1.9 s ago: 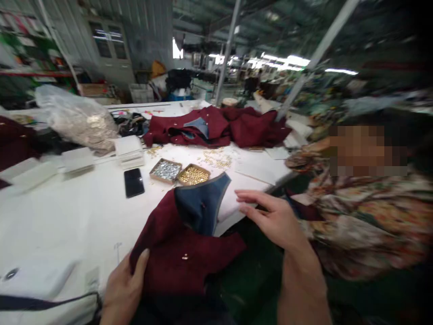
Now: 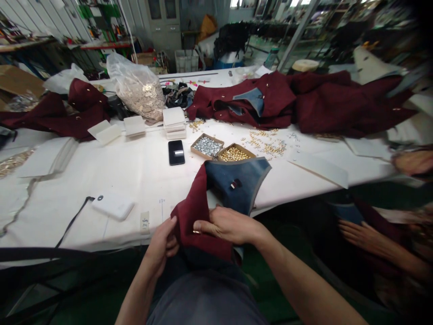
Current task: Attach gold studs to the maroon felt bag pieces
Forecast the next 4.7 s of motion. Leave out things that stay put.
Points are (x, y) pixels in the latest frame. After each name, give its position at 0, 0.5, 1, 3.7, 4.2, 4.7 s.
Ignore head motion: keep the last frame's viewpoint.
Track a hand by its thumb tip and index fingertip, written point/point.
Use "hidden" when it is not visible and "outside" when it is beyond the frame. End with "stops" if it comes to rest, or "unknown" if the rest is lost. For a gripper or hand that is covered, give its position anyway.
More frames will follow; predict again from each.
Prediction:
maroon felt bag piece with blue lining: (213, 206) (212, 200) (216, 206) hidden hidden outside
left hand: (178, 217)/(179, 226) (179, 224)/(184, 217) unknown
right hand: (193, 227)/(214, 238) (196, 214)/(210, 220) (248, 184)/(249, 179) unknown

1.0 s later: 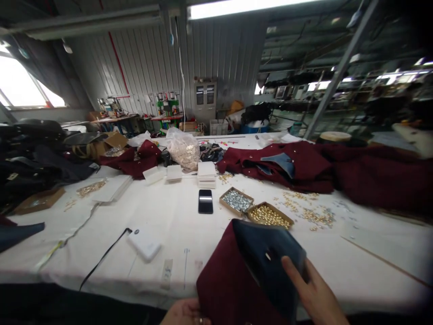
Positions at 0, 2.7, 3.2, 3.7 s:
maroon felt bag piece with blue lining: (247, 271) hidden hidden (99, 159)

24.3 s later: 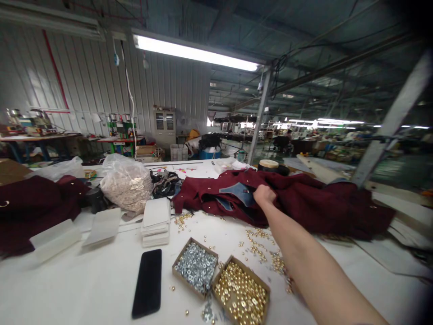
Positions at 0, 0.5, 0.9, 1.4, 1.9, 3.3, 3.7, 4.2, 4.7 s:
maroon felt bag piece with blue lining: (238, 194) (260, 192) hidden outside outside hidden outside outside outside
right hand: (256, 189)/(258, 190) (300, 156)/(297, 166) outside outside outside unknown

